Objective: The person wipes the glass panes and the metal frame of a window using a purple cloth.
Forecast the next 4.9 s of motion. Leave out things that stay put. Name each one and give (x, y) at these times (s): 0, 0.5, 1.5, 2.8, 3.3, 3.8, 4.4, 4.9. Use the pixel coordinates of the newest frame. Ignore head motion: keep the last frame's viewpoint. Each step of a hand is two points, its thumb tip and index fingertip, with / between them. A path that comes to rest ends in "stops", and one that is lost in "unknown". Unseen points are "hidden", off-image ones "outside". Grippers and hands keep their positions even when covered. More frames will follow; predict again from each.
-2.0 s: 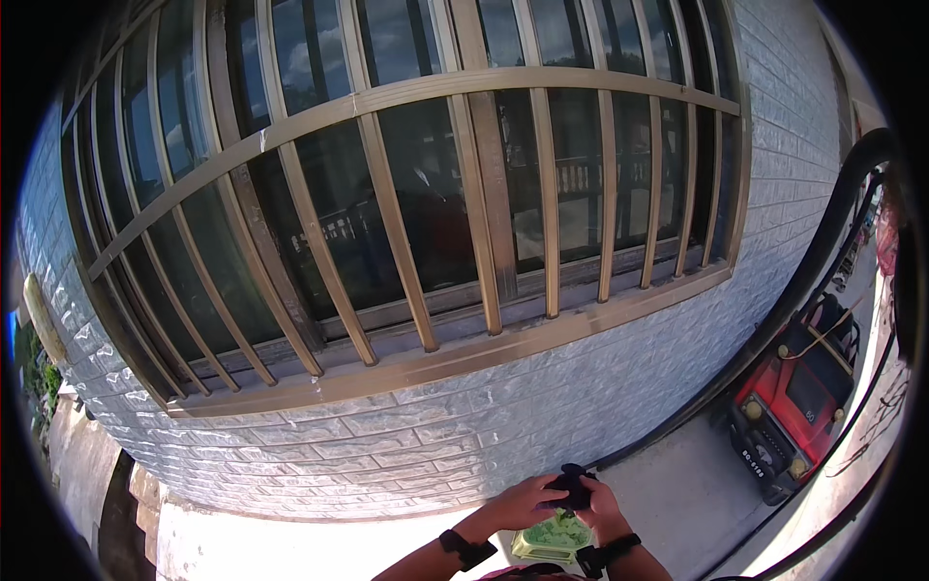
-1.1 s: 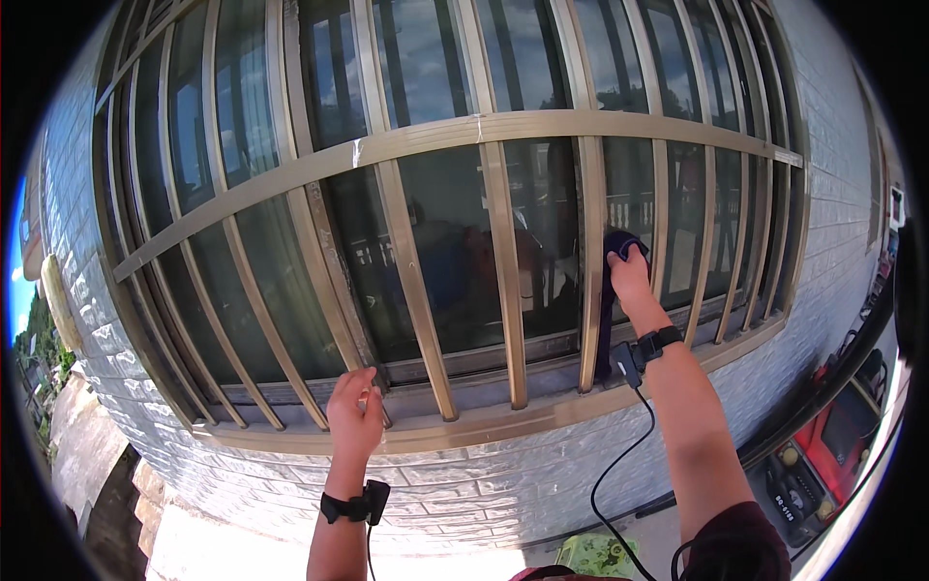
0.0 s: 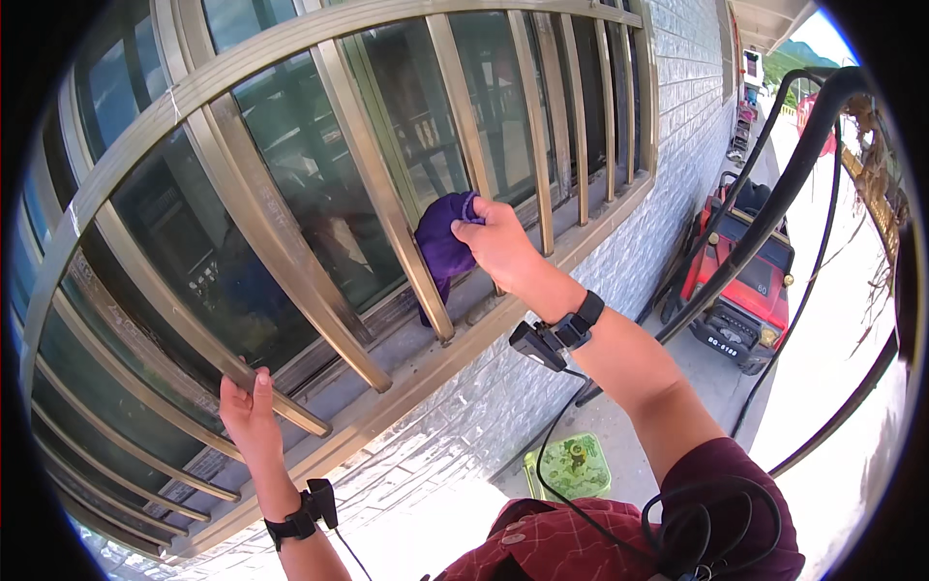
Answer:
purple cloth: (444, 238) (612, 230) (614, 177) (534, 167) (535, 179) (535, 191) (550, 169) outside
left hand: (260, 370)/(246, 355) (255, 348)/(247, 338) (256, 372)/(247, 360) (301, 437)/(260, 431) (280, 405)/(228, 400) (131, 19)/(133, 17) unknown
right hand: (451, 221)/(440, 213) (651, 182)/(639, 176) (637, 137)/(629, 125) (556, 180)/(539, 170) (555, 189)/(543, 183) (564, 182)/(531, 174) (571, 169)/(559, 164) outside

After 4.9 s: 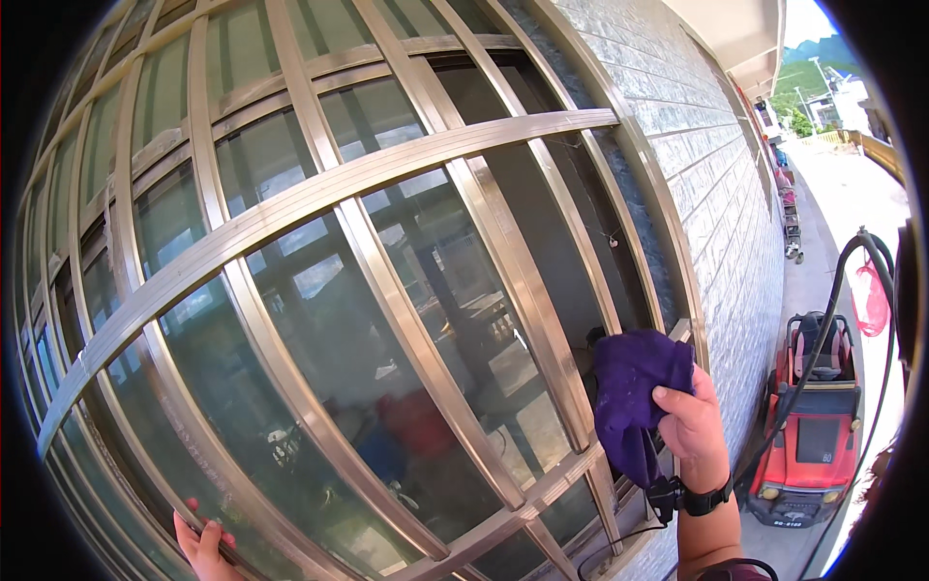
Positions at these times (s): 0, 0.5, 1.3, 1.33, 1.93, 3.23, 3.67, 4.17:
purple cloth: (633, 389) (554, 122) (622, 140) (626, 152) (669, 241) (611, 198) (540, 209) (436, 115)
right hand: (658, 394)/(649, 343) (565, 153)/(558, 119) (597, 159)/(599, 140) (604, 170)/(601, 145) (672, 252)/(658, 232) (614, 170)/(594, 142) (523, 206)/(511, 208) (444, 153)/(438, 122)

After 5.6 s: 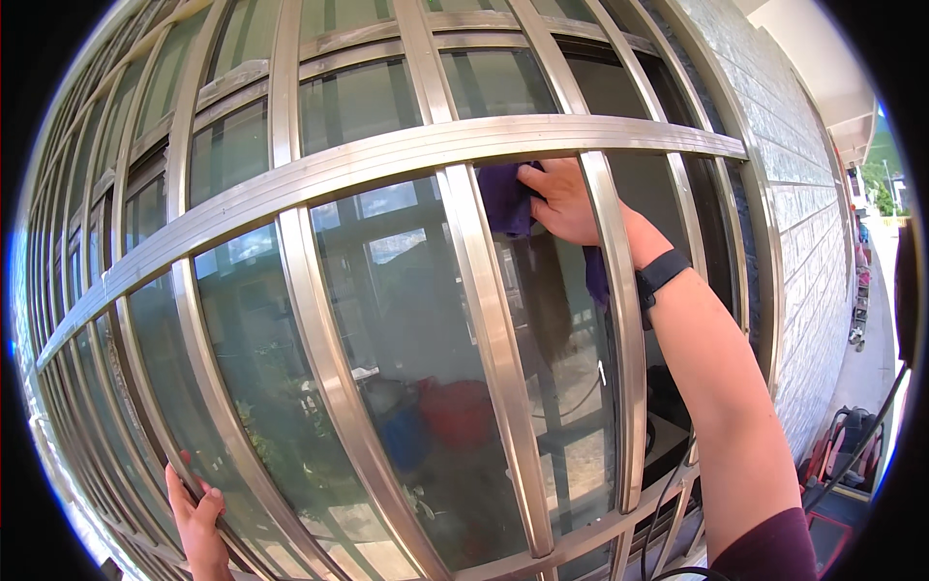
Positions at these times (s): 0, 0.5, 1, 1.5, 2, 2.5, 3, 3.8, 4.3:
purple cloth: (507, 199) (488, 72) (407, 203) (479, 67) (492, 224) (564, 343) (647, 328) (554, 247) (510, 81)
left hand: (212, 492)/(181, 448) (215, 495)/(179, 451) (208, 493)/(174, 455) (213, 495)/(176, 455) (206, 489)/(171, 451) (208, 486)/(180, 448) (216, 489)/(187, 448) (227, 495)/(202, 454) (224, 498)/(194, 457)
right hand: (542, 196)/(524, 173) (481, 101)/(489, 69) (436, 184)/(409, 158) (470, 90)/(477, 72) (509, 222)/(488, 203) (591, 348)/(570, 351) (669, 295)/(645, 270) (537, 213)/(544, 185) (461, 102)/(482, 55)

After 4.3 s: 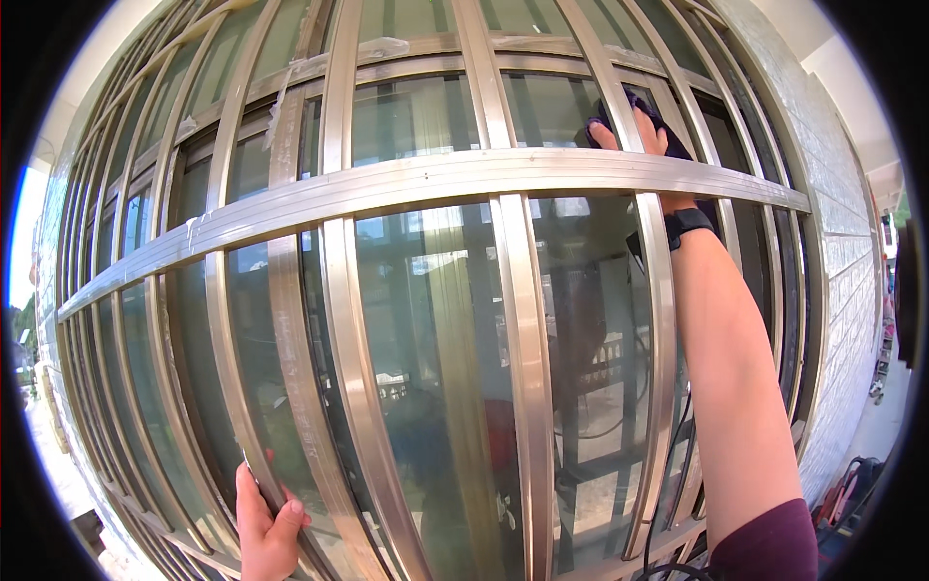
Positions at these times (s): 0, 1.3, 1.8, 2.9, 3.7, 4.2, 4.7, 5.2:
purple cloth: (633, 119) (544, 89) (497, 93) (615, 202) (575, 359) (585, 407) (589, 265) (469, 387)
left hand: (295, 498)/(261, 449) (292, 503)/(248, 455) (284, 508)/(245, 462) (292, 500)/(254, 454) (286, 497)/(252, 449) (293, 498)/(263, 451) (293, 499)/(261, 451) (284, 496)/(248, 452)
right hand: (589, 130)/(609, 90) (532, 103)/(525, 66) (493, 117)/(483, 82) (628, 188)/(627, 153) (607, 384)/(566, 372) (602, 415)/(563, 412) (548, 195)/(543, 172) (508, 413)/(477, 414)

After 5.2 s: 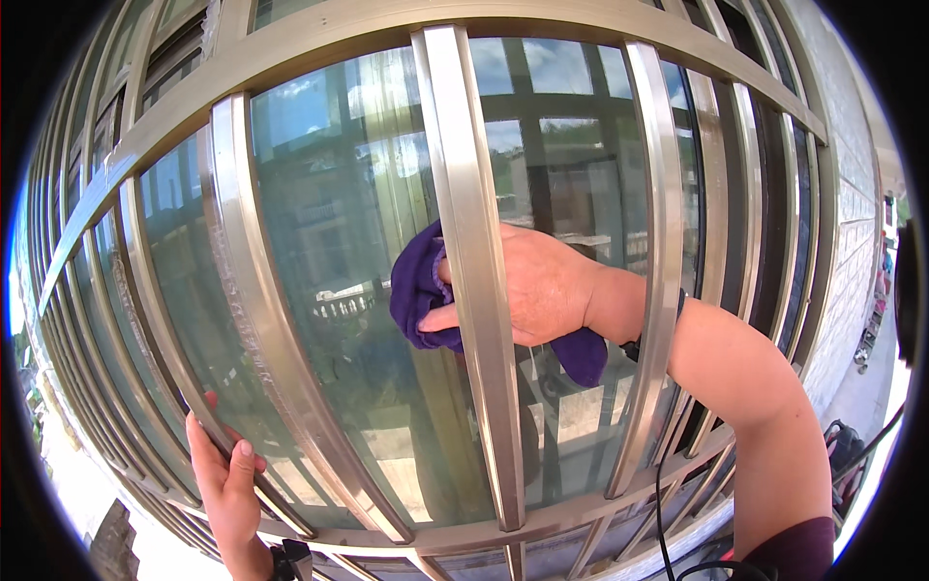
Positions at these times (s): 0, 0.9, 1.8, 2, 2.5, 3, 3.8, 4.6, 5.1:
purple cloth: (427, 288) (529, 161) (627, 176) (684, 130) (683, 281) (691, 276) (642, 18) outside outside
sliding glass window pane: (464, 341) (464, 341) (464, 341) (464, 341) (466, 361) (469, 363) (527, 372) (545, 350) (545, 350)
left hand: (241, 434)/(203, 390) (248, 440)/(210, 393) (243, 441)/(207, 392) (248, 435)/(218, 389) (250, 432)/(218, 385) (250, 435)/(221, 387) (260, 438)/(232, 395) (254, 443)/(218, 402) (255, 440)/(218, 399)
right hand: (475, 319)/(437, 320) (460, 81)/(446, 66) (647, 112)/(663, 75) (656, 150)/(685, 111) (662, 297)/(690, 272) (678, 283)/(700, 272) (611, 35)/(623, 9) outside (404, 29)/(390, 5)

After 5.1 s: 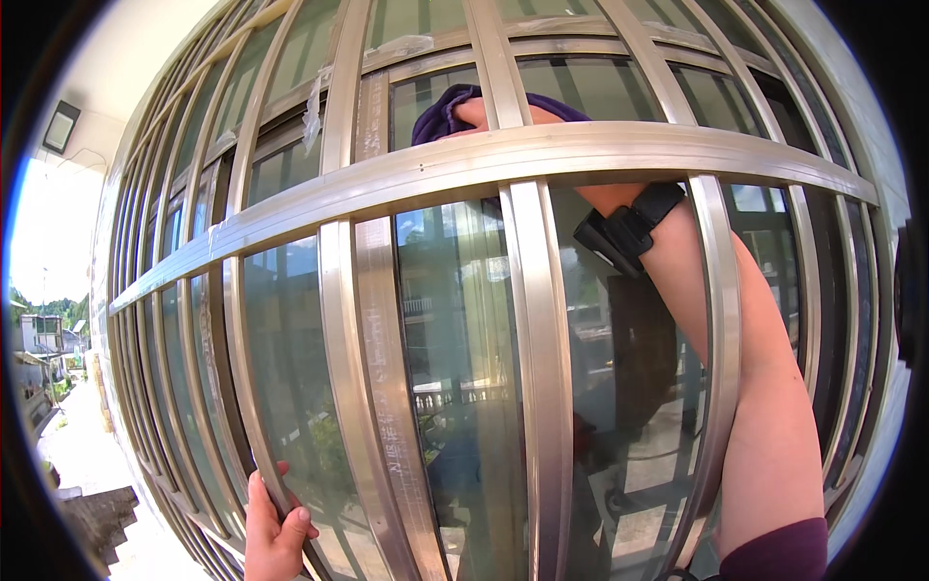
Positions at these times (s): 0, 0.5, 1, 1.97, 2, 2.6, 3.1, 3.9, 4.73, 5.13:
purple cloth: (447, 116) (528, 76) (542, 81) (475, 101) (481, 102) (468, 237) (579, 298) (684, 533) (635, 472) (569, 343)
left hand: (305, 505)/(278, 461) (303, 506)/(276, 463) (303, 507)/(278, 468) (302, 507)/(276, 464) (302, 506)/(276, 464) (294, 505)/(268, 463) (295, 505)/(271, 460) (303, 504)/(290, 459) (313, 506)/(300, 470) (318, 511)/(304, 478)
right hand: (481, 159)/(468, 133) (530, 97)/(532, 78) (553, 96)/(554, 88) (501, 117)/(501, 101) (497, 121)/(494, 106) (521, 215)/(513, 192) (609, 291)/(570, 280) (675, 503)/(647, 509) (695, 360)/(682, 317) (585, 259)/(593, 241)

